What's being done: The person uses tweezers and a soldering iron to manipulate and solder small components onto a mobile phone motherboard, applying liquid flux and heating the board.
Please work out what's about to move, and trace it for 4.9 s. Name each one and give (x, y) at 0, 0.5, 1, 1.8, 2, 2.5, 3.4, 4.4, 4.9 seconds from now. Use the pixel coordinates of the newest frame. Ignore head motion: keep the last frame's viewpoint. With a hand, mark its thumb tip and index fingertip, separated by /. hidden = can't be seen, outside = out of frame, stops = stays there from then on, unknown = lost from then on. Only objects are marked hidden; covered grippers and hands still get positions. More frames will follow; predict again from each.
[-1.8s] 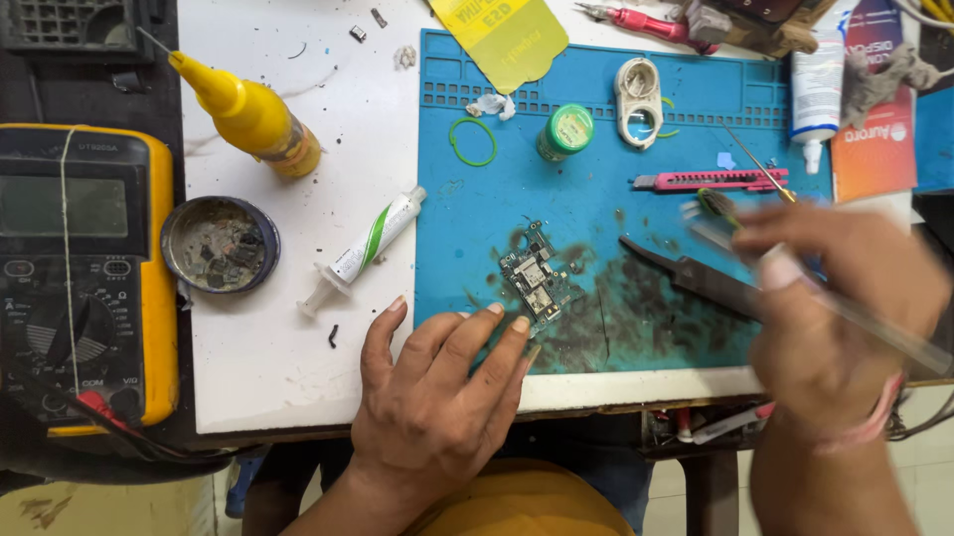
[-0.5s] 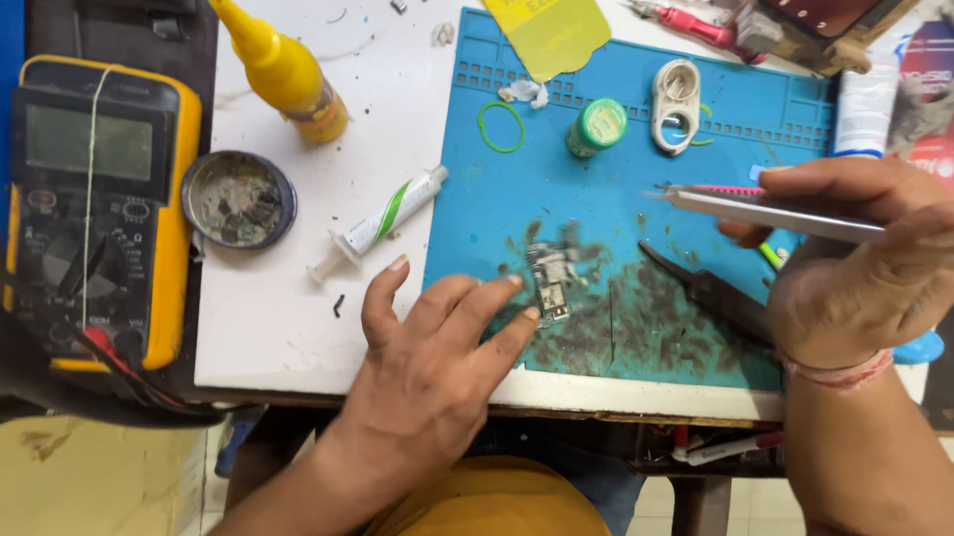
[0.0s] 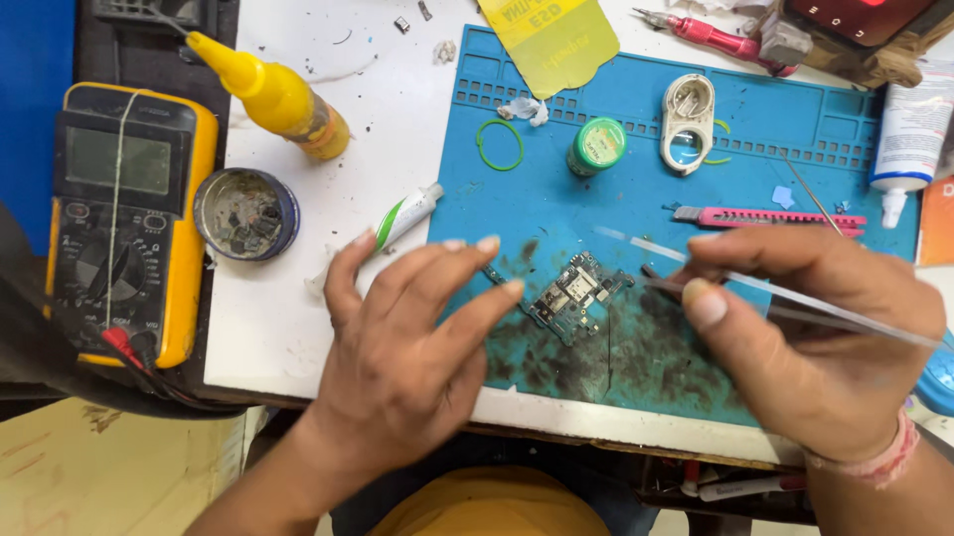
metal tweezers: (775, 295) (748, 319) (687, 328) (663, 341) (668, 344) (664, 339) (669, 346) (677, 349) (677, 348)
mobile phone motherboard: (572, 295) (564, 282) (558, 284) (555, 282) (557, 281) (555, 280) (554, 282) stops
left hand: (473, 337)/(509, 289) (511, 339)/(501, 312) (527, 358)/(518, 305) (528, 353)/(519, 304) (530, 353)/(521, 303) (529, 352)/(520, 303) (528, 354)/(519, 305) (529, 359)/(521, 312) (529, 361)/(520, 314)
right hand: (704, 289)/(715, 247) (665, 325)/(651, 300) (616, 318)/(607, 290) (612, 335)/(594, 306) (615, 336)/(597, 307) (615, 331)/(593, 306) (620, 342)/(595, 308) (623, 340)/(608, 316) (618, 341)/(603, 313)

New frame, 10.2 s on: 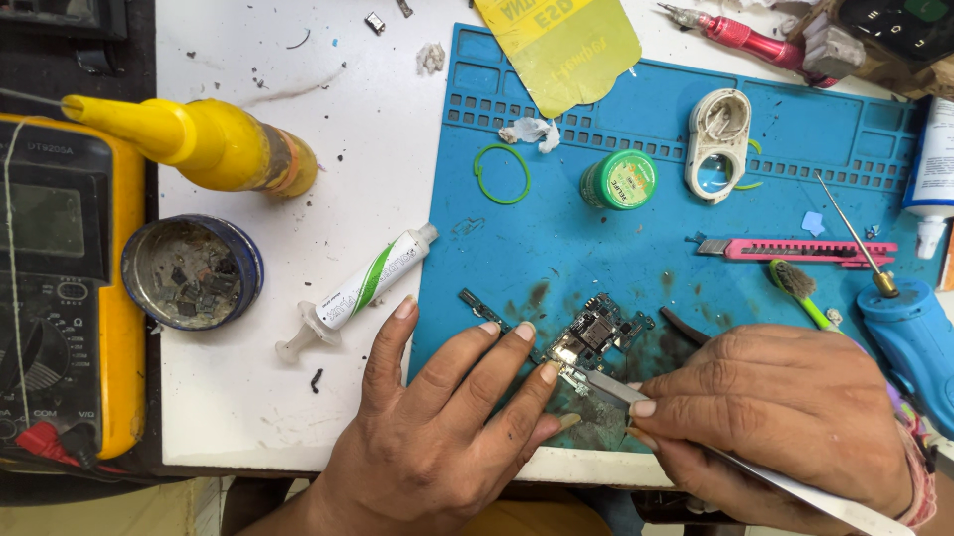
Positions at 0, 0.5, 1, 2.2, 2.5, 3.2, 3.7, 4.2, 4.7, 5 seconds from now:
metal tweezers: (742, 463) (748, 465) (740, 464) (739, 458) (738, 457) (743, 445) (740, 446) (735, 445) (736, 454) (735, 455)

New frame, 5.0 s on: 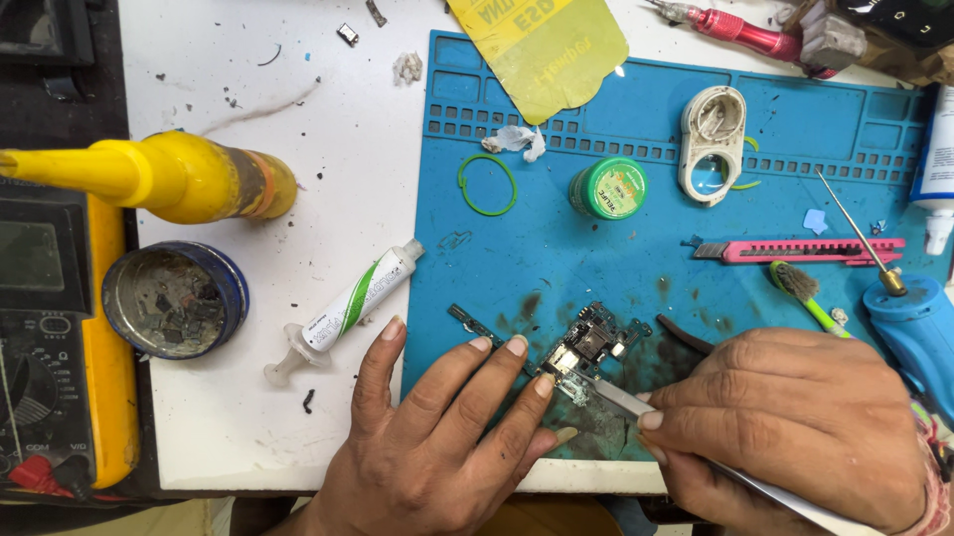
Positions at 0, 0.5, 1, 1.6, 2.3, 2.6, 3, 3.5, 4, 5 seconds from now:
metal tweezers: (745, 479) (744, 481) (767, 469) (759, 479) (757, 479) (765, 468) (749, 390) (747, 390) (757, 390) (782, 384)
right hand: (662, 443)/(657, 419) (658, 440)/(656, 420) (674, 419)/(683, 412) (670, 453)/(667, 440) (671, 455)/(667, 438) (673, 455)/(667, 436) (668, 419)/(662, 412) (673, 425)/(667, 415) (671, 416)/(667, 407) (686, 395)/(689, 384)

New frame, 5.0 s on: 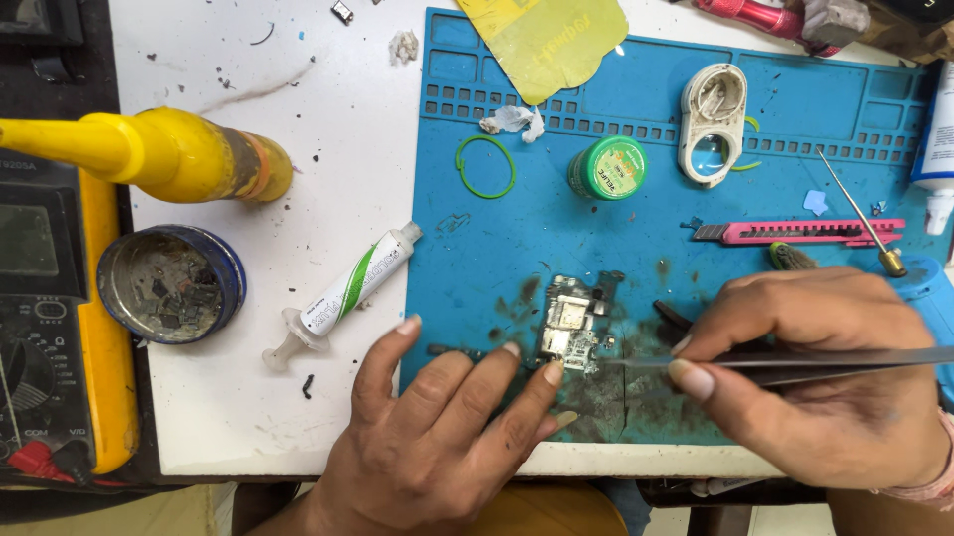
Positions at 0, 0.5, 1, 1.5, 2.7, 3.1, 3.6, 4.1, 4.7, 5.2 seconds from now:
metal tweezers: (787, 362) (793, 366) (785, 479) (708, 441) (713, 433) (719, 425) (718, 426) (722, 419) (702, 449) (683, 453)
mobile phone motherboard: (572, 319) (539, 309) (539, 315) (541, 308) stops
left hand: (549, 423)/(548, 367) (528, 403)/(520, 386) (537, 424)/(550, 379) (537, 416)/(549, 372) (534, 415)/(544, 373) (535, 413)/(546, 370) (536, 414)/(547, 371) (537, 414)/(546, 373) (542, 410)/(543, 359) (540, 414)/(525, 383)
right hand: (690, 375)/(693, 364) (726, 370)/(737, 330) (705, 469)/(716, 402) (651, 419)/(679, 382) (661, 408)/(679, 374) (667, 399)/(687, 368) (666, 399)/(687, 367) (673, 399)/(696, 368) (654, 423)/(671, 393) (637, 432)/(655, 405)

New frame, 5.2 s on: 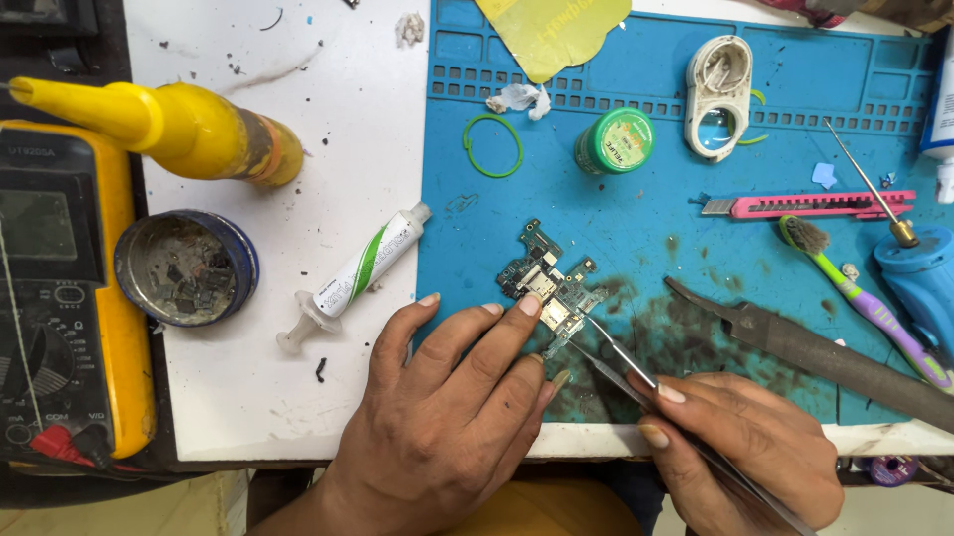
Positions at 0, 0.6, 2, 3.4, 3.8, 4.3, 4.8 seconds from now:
metal tweezers: (693, 432) (678, 435) stops
right hand: (646, 414)/(662, 384) (643, 424)/(658, 393) stops

